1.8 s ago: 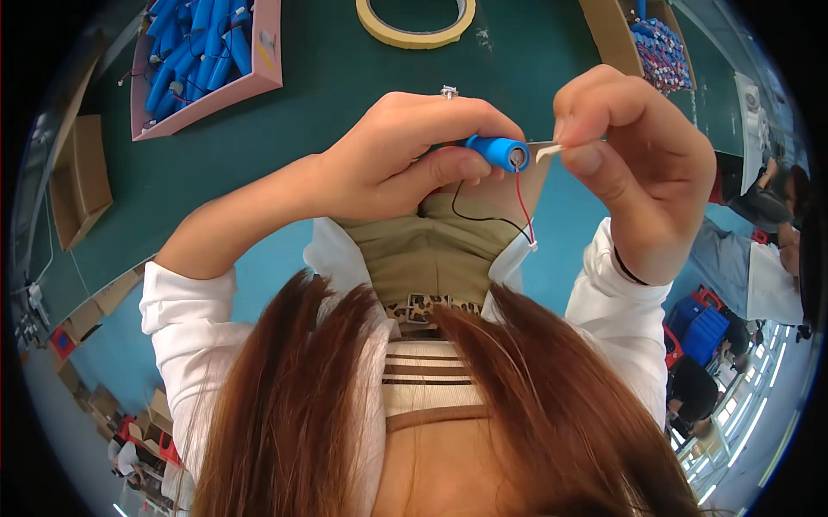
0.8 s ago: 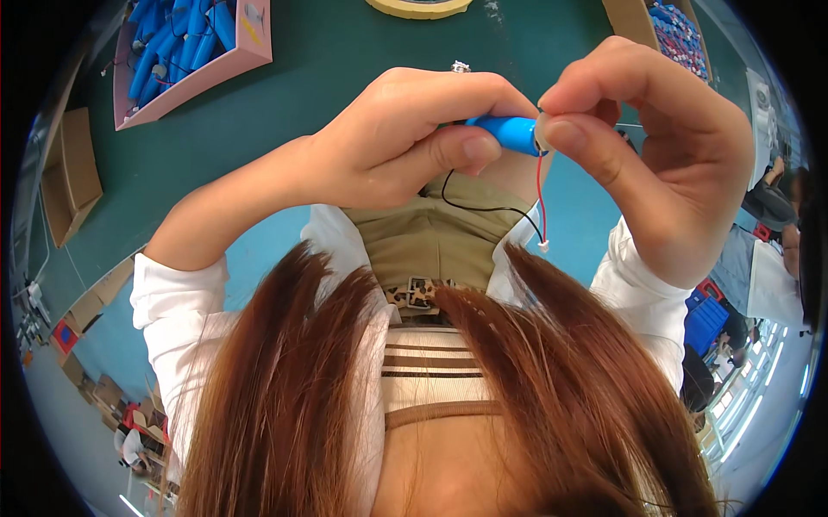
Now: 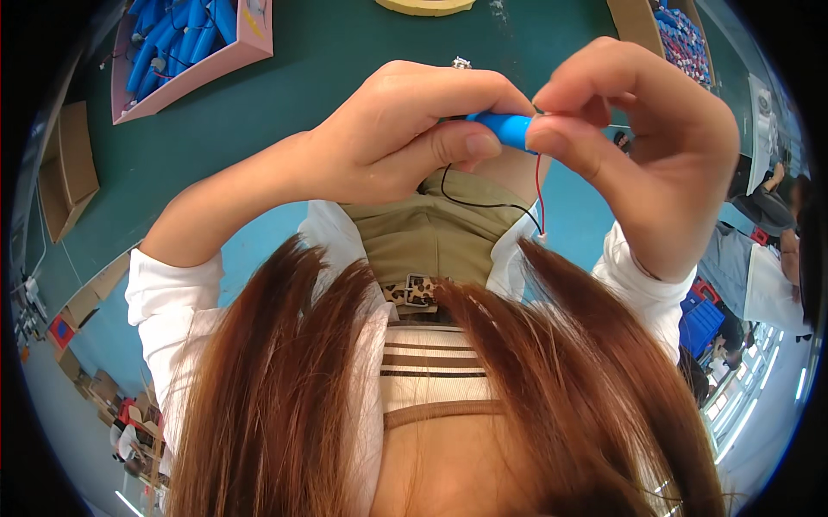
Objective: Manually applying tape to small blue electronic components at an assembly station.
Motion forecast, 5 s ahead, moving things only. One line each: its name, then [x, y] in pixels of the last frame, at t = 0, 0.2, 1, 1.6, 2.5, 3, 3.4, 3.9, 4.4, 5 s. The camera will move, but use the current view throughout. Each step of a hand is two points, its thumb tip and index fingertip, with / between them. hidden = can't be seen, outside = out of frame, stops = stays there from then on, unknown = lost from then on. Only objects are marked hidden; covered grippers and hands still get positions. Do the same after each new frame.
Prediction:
blue cylindrical battery with wires: [505, 129] [500, 136] [449, 87] [439, 57] [396, 6] hidden hidden hidden hidden hidden
roll of yellow masking tape: [424, 4] [424, 4] [424, 4] [424, 4] [424, 4] [424, 4] outside [502, 5] outside outside
left hand: [496, 148]/[524, 123] [490, 155]/[519, 130] [464, 95]/[478, 62] [454, 67]/[454, 35] [422, 6]/outside unknown
right hand: [541, 138]/[554, 104] [520, 133]/[513, 95] [474, 100]/[485, 72] [486, 49]/[483, 33] [446, 4]/outside [563, 18]/[568, 0] [504, 41]/[513, 29] [506, 75]/[553, 63] [496, 111]/[555, 110] [490, 135]/[540, 125]

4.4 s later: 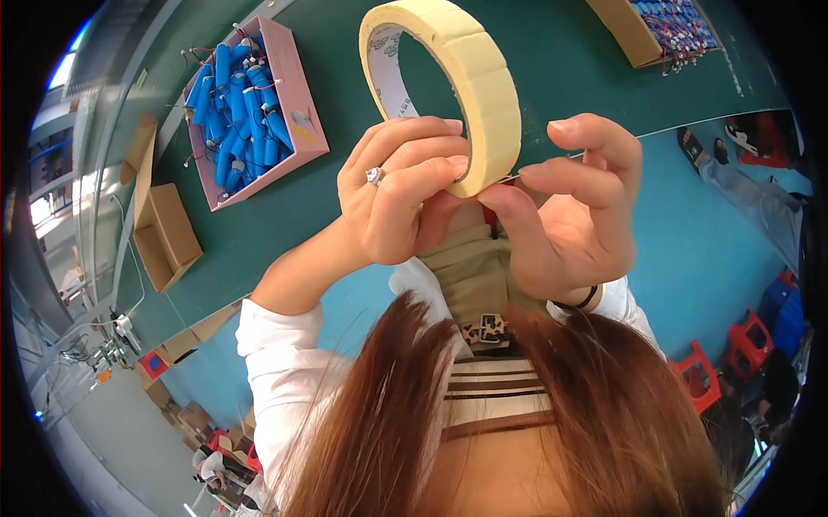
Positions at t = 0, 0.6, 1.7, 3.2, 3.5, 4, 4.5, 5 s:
roll of yellow masking tape: [440, 97] [437, 102] [443, 93] [413, 60] [425, 78] [414, 93] stops
small piece of masking tape: hidden hidden hidden [562, 148] [558, 152] [509, 180] stops
left hand: [474, 171]/[457, 154] [456, 173]/[460, 160] [474, 163]/[458, 151] [441, 116]/[435, 103] [465, 130]/[457, 106] [473, 177]/[493, 176] [480, 194]/[480, 182] [469, 195]/[469, 179]
right hand: [487, 179]/[527, 167] [486, 200]/[517, 184] [499, 153]/[522, 160] [570, 150]/[570, 152] [571, 159]/[561, 147] [514, 190]/[522, 167] [509, 190]/[515, 174] [517, 189]/[517, 173]

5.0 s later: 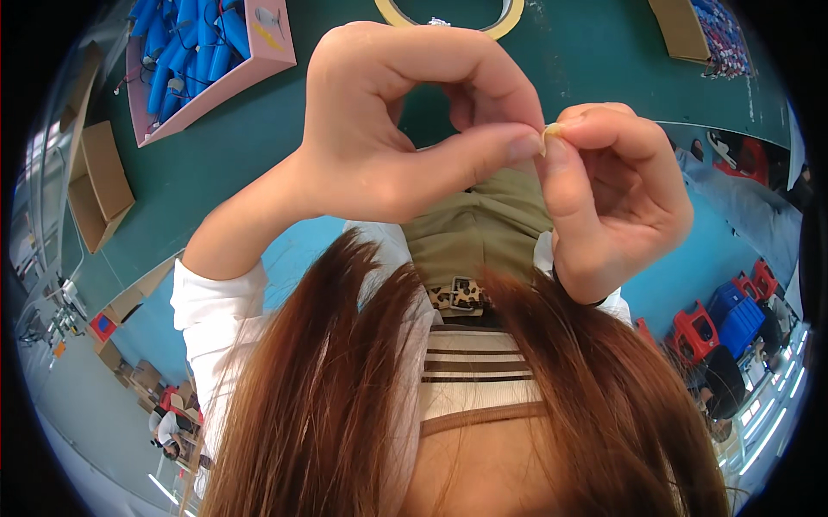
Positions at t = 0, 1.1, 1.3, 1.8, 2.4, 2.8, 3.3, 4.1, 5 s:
small piece of masking tape: [547, 134] [520, 142] [550, 140] [548, 138] [525, 134] [552, 134] [553, 117] [543, 115] [546, 115]
left hand: [496, 138]/[500, 117] [462, 115]/[481, 127] [502, 112]/[520, 126] [509, 136]/[530, 126] [494, 139]/[505, 138] [506, 135]/[530, 126] [515, 120]/[534, 116] [517, 127]/[516, 119] [513, 117]/[517, 112]
right hand: [554, 143]/[567, 125] [534, 141]/[536, 125] [578, 134]/[562, 126] [578, 134]/[561, 125] [534, 149]/[538, 125] [571, 129]/[559, 120] [574, 114]/[566, 99] [561, 115]/[542, 106] [553, 122]/[556, 109]

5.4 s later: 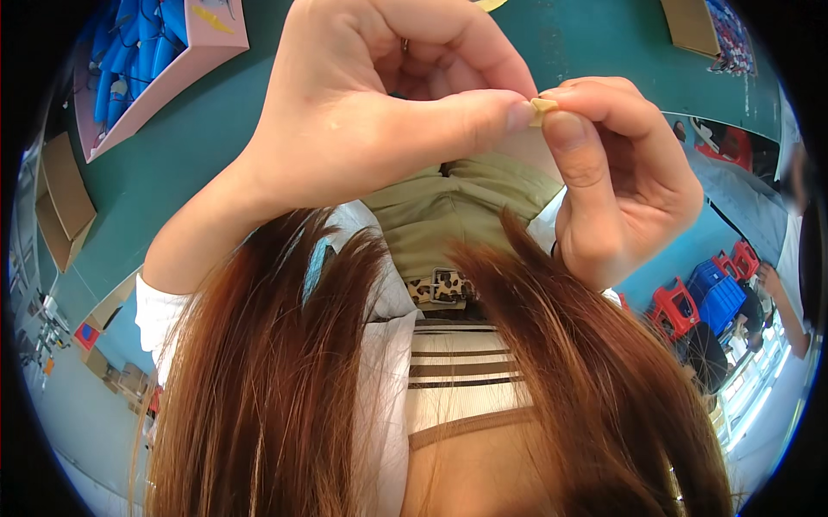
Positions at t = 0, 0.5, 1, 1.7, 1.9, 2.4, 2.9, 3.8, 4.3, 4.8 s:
small piece of masking tape: [541, 110] [532, 102] [542, 110] [535, 106] [529, 112] [508, 106] [507, 120] [542, 150] [548, 149] [543, 145]
left hand: [496, 104]/[500, 96] [488, 101]/[486, 94] [494, 117]/[507, 99] [490, 118]/[496, 106] [483, 112]/[489, 104] [475, 116]/[481, 110] [458, 114]/[472, 123] [514, 137]/[507, 141] [511, 133]/[512, 139] [495, 129]/[521, 127]
right hand: [552, 113]/[558, 99] [545, 111]/[543, 92] [551, 112]/[552, 103] [544, 109]/[547, 101] [540, 114]/[541, 102] [522, 115]/[525, 106] [514, 125]/[519, 134] [567, 116]/[555, 154] [571, 119]/[556, 157] [569, 118]/[550, 152]

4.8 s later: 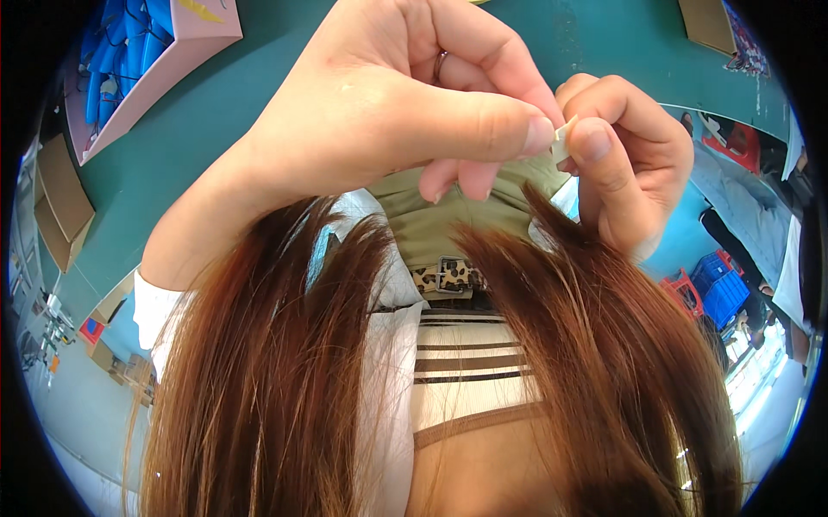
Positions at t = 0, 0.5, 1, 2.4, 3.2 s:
small piece of masking tape: [561, 140] [538, 136] [545, 154] [564, 151] [561, 153]
left hand: [512, 121]/[539, 119] [510, 133]/[499, 137] [473, 121]/[507, 138] [531, 136]/[533, 137] [529, 136]/[527, 137]
right hand: [590, 111]/[567, 145] [546, 135]/[549, 149] [568, 140]/[560, 165] [595, 122]/[575, 160] [579, 135]/[575, 159]

